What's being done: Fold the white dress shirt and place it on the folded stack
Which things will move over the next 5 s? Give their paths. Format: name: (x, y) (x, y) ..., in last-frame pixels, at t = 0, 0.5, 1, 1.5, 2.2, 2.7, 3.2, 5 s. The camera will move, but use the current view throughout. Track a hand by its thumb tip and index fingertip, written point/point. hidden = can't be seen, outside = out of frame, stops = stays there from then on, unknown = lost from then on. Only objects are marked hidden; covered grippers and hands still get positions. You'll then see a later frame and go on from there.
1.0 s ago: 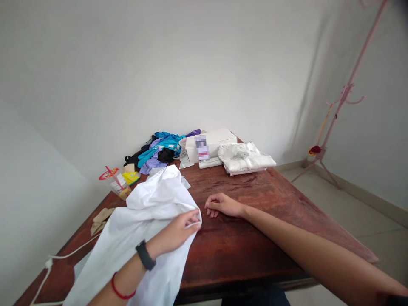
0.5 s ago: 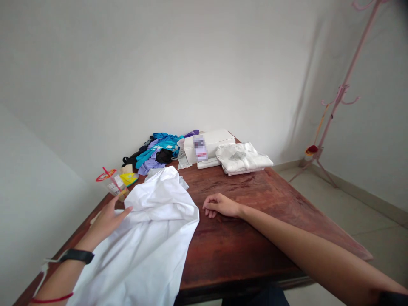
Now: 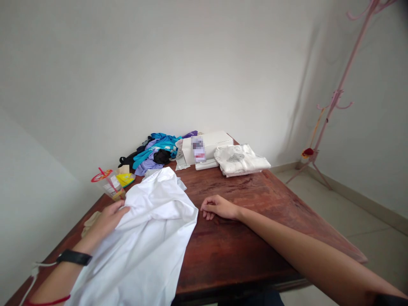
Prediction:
white dress shirt: (148, 238) (153, 245) (154, 264) (162, 254) (143, 269) outside outside (201, 290)
left hand: (131, 206)/(129, 209) (201, 214)/(203, 206) (164, 232)/(173, 227) (151, 203)/(158, 188) (146, 187)/(154, 185) (147, 219)/(142, 203) (110, 199)/(117, 195) (108, 204)/(110, 209)
right hand: (200, 208)/(203, 212) (200, 209)/(198, 205) (201, 206)/(202, 200) (212, 184)/(213, 188) (211, 231)/(211, 200) (241, 194)/(245, 172) unknown

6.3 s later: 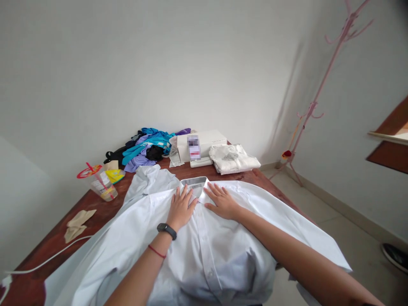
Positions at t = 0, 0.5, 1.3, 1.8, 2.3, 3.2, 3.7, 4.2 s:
white dress shirt: (201, 247) (200, 240) (199, 229) (201, 241) (203, 248) (204, 249) (208, 250) (192, 255)
left hand: (196, 200)/(193, 190) (196, 202)/(200, 193) (196, 207)/(204, 206) (198, 206)/(204, 206) (199, 207)/(205, 207) (200, 208)/(205, 209) (200, 208)/(205, 208) (178, 187)/(194, 188)
right hand: (205, 204)/(204, 188) (210, 193)/(207, 190) (223, 180)/(219, 183) (225, 187)/(225, 190) (280, 234)/(274, 230) (312, 262)/(306, 252) (327, 238)/(327, 236) (232, 213)/(231, 211)

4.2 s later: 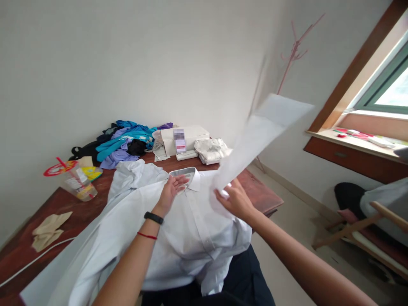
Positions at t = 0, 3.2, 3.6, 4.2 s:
left hand: (173, 176)/(186, 177) (145, 214)/(145, 208) (144, 214)/(145, 208) (146, 215)/(134, 204)

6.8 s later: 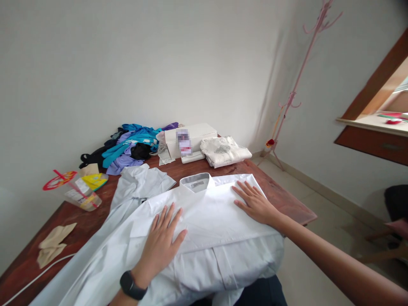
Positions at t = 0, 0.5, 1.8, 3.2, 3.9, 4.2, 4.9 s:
left hand: (183, 231)/(183, 209) (183, 231)/(183, 209) (203, 219)/(203, 200) (192, 203)/(194, 208) (182, 198)/(183, 194) (170, 191)/(179, 193) (175, 193)/(183, 190)

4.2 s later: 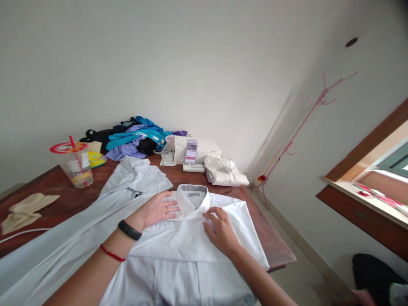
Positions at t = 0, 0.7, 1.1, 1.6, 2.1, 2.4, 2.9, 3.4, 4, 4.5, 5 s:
left hand: (171, 192)/(178, 197) (176, 194)/(182, 194) (177, 192)/(181, 190) (180, 195)/(183, 196) (187, 215)/(190, 206) (184, 208)/(188, 199) (182, 204)/(180, 207) (185, 204)/(177, 207) (175, 204)/(171, 203) (156, 217)/(151, 213) unknown
right hand: (207, 223)/(202, 216) (206, 229)/(197, 221) (201, 235)/(191, 218) (203, 231)/(194, 220) (193, 216)/(189, 211) (191, 209)/(189, 211) (190, 205)/(191, 207) (199, 274)/(199, 256) (215, 269)/(211, 263) (209, 222)/(206, 209) (209, 221)/(208, 204)

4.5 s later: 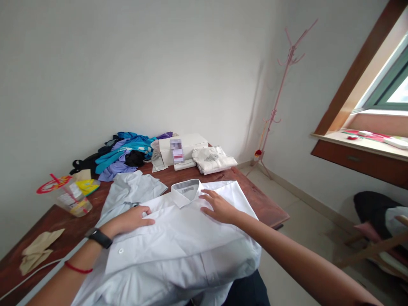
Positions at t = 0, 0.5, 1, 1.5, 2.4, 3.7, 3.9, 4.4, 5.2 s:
right hand: (203, 210)/(199, 200) (205, 210)/(201, 195) (209, 205)/(204, 202) (208, 206)/(205, 208) (205, 213)/(199, 203) (210, 204)/(207, 206) stops

